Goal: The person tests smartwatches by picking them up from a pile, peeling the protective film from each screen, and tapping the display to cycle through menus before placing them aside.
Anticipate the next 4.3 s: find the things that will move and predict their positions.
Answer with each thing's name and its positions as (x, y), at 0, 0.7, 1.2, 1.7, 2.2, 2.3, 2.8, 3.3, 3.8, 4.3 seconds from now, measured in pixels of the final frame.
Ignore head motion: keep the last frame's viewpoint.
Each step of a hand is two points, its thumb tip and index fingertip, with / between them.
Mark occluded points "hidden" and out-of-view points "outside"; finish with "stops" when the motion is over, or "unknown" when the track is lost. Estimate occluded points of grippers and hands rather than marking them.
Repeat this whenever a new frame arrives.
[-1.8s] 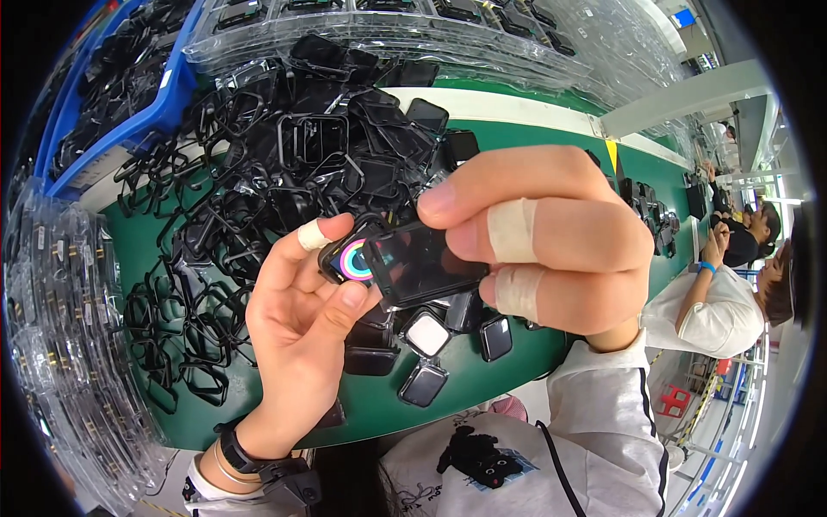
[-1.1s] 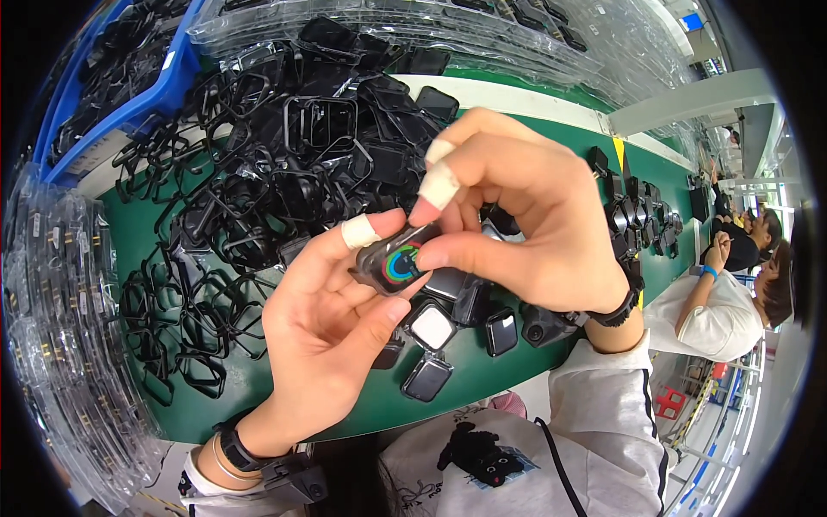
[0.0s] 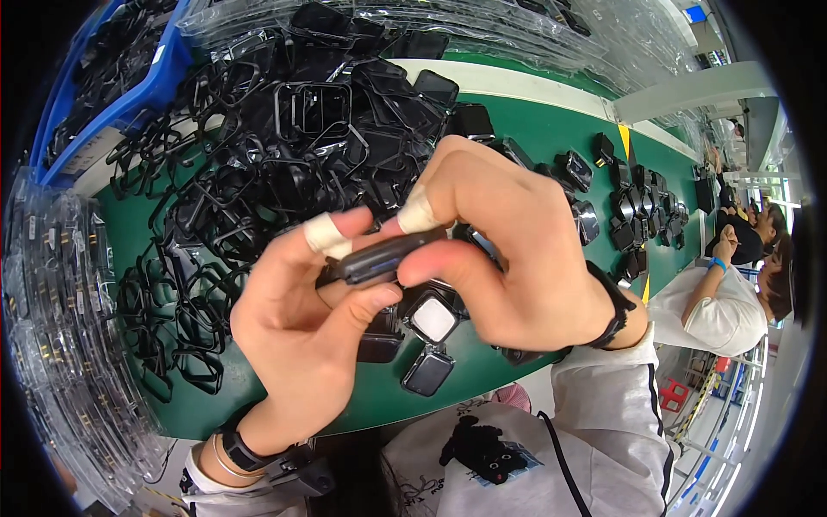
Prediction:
black smartwatch body: (385, 260) (556, 228) (612, 281) hidden hidden hidden hidden hidden hidden hidden
dark glass screen cover: (388, 261) (556, 228) (612, 281) hidden hidden hidden hidden hidden hidden hidden
black smartwatch body: hidden hidden hidden hidden (367, 260) (356, 237) (346, 219) (380, 258) (378, 255) (388, 249)
black plastic bezel frame: hidden hidden hidden hidden hidden hidden (396, 196) (378, 253) (378, 253) (388, 247)
left hand: (388, 290)/(347, 207) (402, 337)/(369, 246) (396, 309)/(409, 302) (454, 363)/(488, 306) (311, 253)/(329, 242) (290, 234)/(314, 227) (274, 210)/(313, 171) (344, 262)/(375, 203) (375, 285)/(368, 199) (386, 271)/(378, 192)
right hand: (408, 259)/(417, 226) (561, 246)/(583, 205) (599, 301)/(621, 265) (473, 229)/(470, 174) (424, 188)/(428, 170) (419, 182)/(423, 162) (423, 187)/(401, 170) (446, 260)/(435, 273) (474, 147)/(464, 122) (441, 99)/(438, 70)

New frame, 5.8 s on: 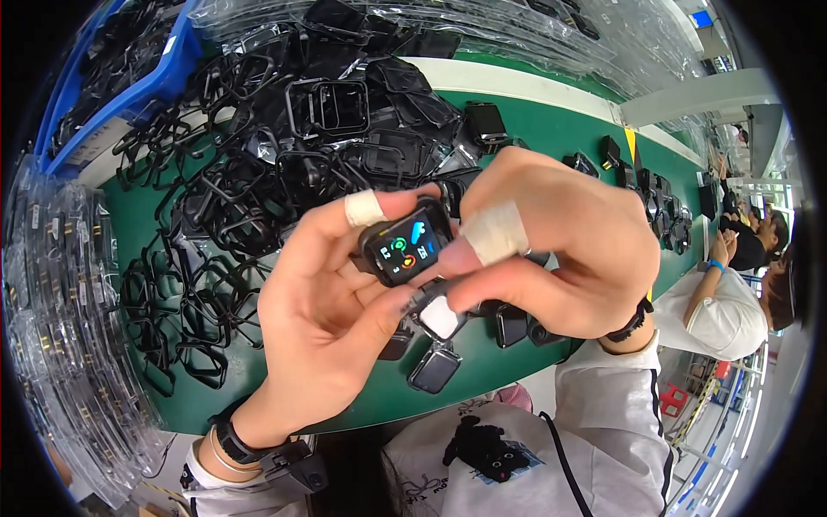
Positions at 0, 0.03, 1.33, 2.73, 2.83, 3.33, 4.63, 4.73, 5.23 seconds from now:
black smartwatch body: (404, 246) (407, 249) (398, 305) (430, 291) (553, 251) (587, 254) hidden hidden hidden
black plastic bezel frame: (404, 243) (407, 247) (398, 305) (430, 291) (553, 251) (587, 254) hidden hidden hidden
dark glass screen cover: (426, 292) (425, 283) (405, 310) (439, 292) (564, 253) (594, 256) hidden hidden hidden
black smartwatch body: hidden hidden hidden hidden hidden hidden (413, 277) (413, 271) (388, 250)
black plastic bezel frame: hidden hidden hidden hidden hidden hidden (409, 269) (411, 268) (388, 248)
left hand: (419, 286)/(380, 177) (421, 291)/(382, 180) (406, 304)/(386, 274) (412, 306)/(375, 285) (423, 323)/(401, 283) (421, 321)/(419, 311) (407, 294)/(400, 199) (412, 296)/(401, 205) (386, 272)/(373, 198)
right hand: (453, 300)/(464, 255) (452, 295)/(461, 249) (421, 320)/(427, 276) (474, 291)/(491, 267) (573, 259)/(584, 237) (598, 279)/(607, 261) (429, 249)/(424, 225) (423, 246)/(416, 215) (430, 76)/(422, 49)

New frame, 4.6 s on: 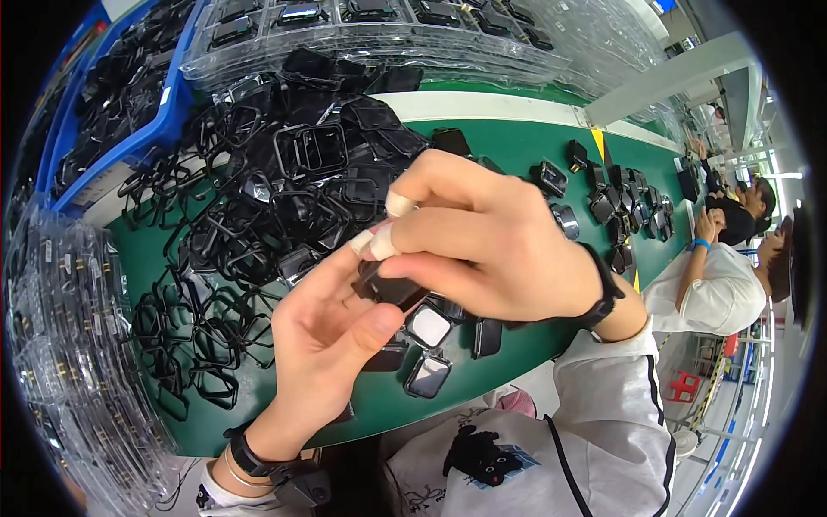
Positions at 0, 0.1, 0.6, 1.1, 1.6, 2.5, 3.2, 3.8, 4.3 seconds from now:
black smartwatch body: (392, 287) (391, 283) (369, 267) (368, 262) (360, 261) (384, 275) (404, 273) (399, 276) (396, 286)
black plastic bezel frame: (388, 280) (390, 280) (369, 266) (368, 260) (360, 260) (384, 274) (404, 273) (399, 276) (396, 285)
dark glass screen cover: hidden hidden hidden (454, 161) (407, 275) (437, 232) (413, 270) (404, 276) (409, 320)
left hand: (386, 301)/(376, 223) (392, 303)/(377, 228) (369, 285)/(353, 225) (366, 277)/(355, 227) (362, 279)/(348, 227) (385, 290)/(377, 238) (408, 319)/(369, 214) (397, 310)/(365, 217) (379, 322)/(366, 233)
right hand: (403, 262)/(396, 242) (398, 260)/(388, 235) (395, 111)/(385, 87) (448, 192)/(413, 188) (432, 266)/(461, 277) (452, 264)/(449, 189) (432, 290)/(429, 226) (422, 293)/(419, 242) (431, 300)/(445, 295)

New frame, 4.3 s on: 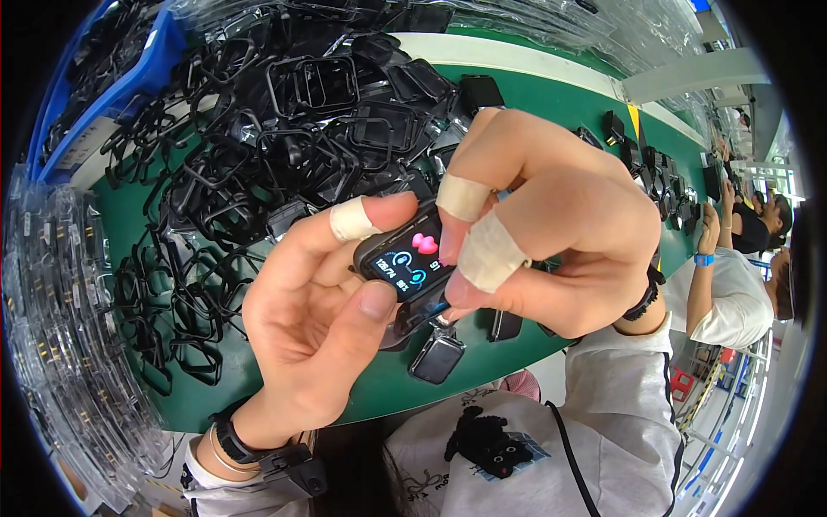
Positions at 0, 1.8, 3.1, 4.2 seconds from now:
dark glass screen cover: (424, 308) (404, 255) stops
left hand: (383, 306)/(374, 187) (363, 273)/(361, 179) (392, 295)/(357, 172) (404, 303)/(358, 171)
right hand: (454, 282)/(477, 280) (431, 270)/(415, 201) (432, 264)/(413, 188) (439, 261)/(391, 166)

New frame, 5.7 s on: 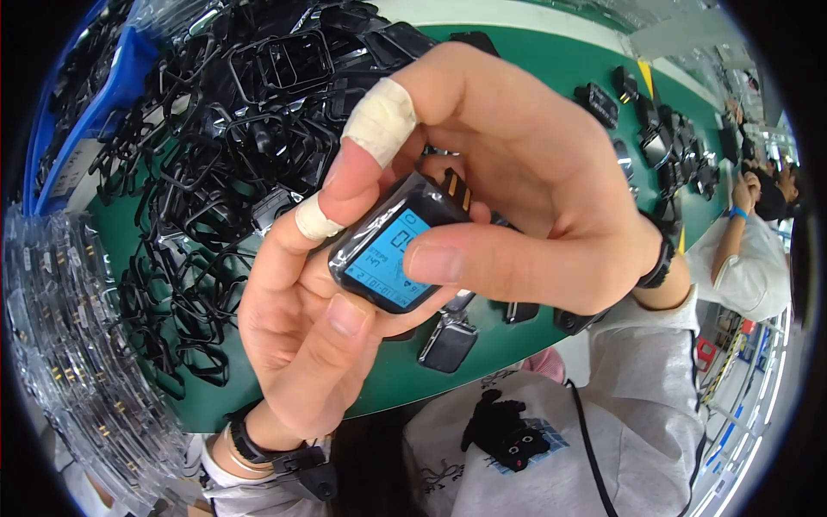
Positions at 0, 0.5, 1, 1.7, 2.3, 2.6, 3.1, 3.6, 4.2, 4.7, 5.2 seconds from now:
black smartwatch body: (399, 244) (394, 264) (397, 259) (398, 198) (405, 223) (418, 224) (405, 219) (412, 220) (398, 220) (397, 212) (399, 233)
black plastic bezel frame: (399, 244) (394, 264) (397, 259) (398, 198) (405, 223) (418, 224) (405, 219) (412, 220) (398, 220) (397, 212) (399, 233)
dark glass screen cover: (399, 244) (394, 268) (397, 261) (446, 255) (432, 279) (440, 288) (415, 284) (407, 283) (407, 273) (409, 272) (409, 234)
left hand: (352, 301)/(339, 163) (370, 386)/(349, 181) (371, 332)/(315, 171) (296, 280)/(366, 208) (397, 306)/(399, 286) (404, 318)/(402, 275) (380, 306)/(399, 276) (395, 303)/(409, 249) (383, 299)/(399, 265) (374, 294)/(405, 235) (381, 270)/(358, 147)
right hand: (432, 264)/(347, 155) (532, 218)/(522, 156) (464, 249)/(471, 208) (485, 301)/(521, 323) (469, 266)/(508, 303) (466, 300)/(478, 319) (477, 320)/(496, 317) (461, 286)/(532, 314) (472, 256)/(544, 292) (483, 259)/(553, 288) (464, 237)/(446, 127)

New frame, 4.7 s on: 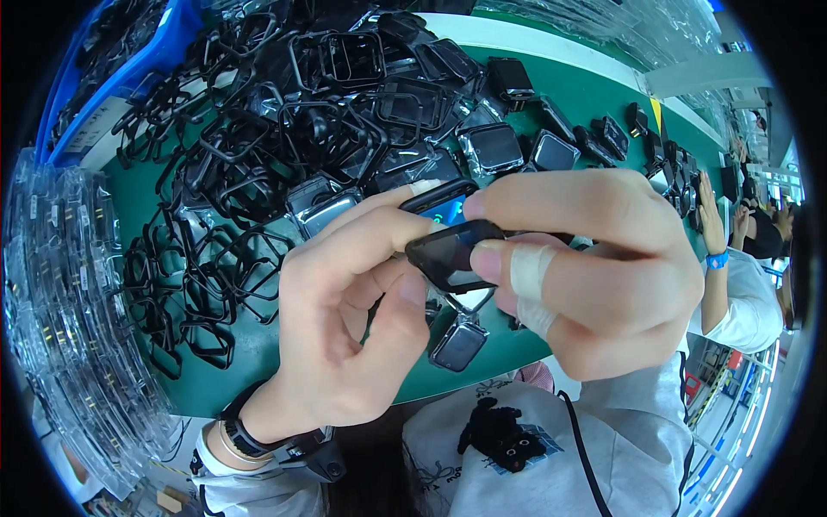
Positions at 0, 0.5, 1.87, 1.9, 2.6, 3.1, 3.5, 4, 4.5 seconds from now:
black smartwatch body: (441, 207) (452, 220) (451, 267) (455, 264) (411, 272) (688, 162) (632, 271) stops
black plastic bezel frame: (441, 207) (452, 220) (451, 267) (455, 264) (411, 272) (688, 162) (632, 271) stops
dark glass screen cover: (455, 255) (469, 218) (451, 274) (454, 270) (411, 275) (688, 162) (632, 271) stops
left hand: (403, 282)/(438, 231) (419, 256)/(409, 147) (442, 318)/(407, 250) (449, 312)/(413, 239) (396, 261)/(361, 223) outside outside (652, 469)/(683, 369) (517, 309)/(542, 211)
right hand: (505, 259)/(565, 286) (495, 234)/(496, 141) (449, 282)/(472, 231) (449, 278)/(474, 226) (441, 308)/(449, 258) (652, 164)/(661, 136) (632, 255)/(640, 241) (641, 198)/(653, 163) (448, 120)/(431, 101)

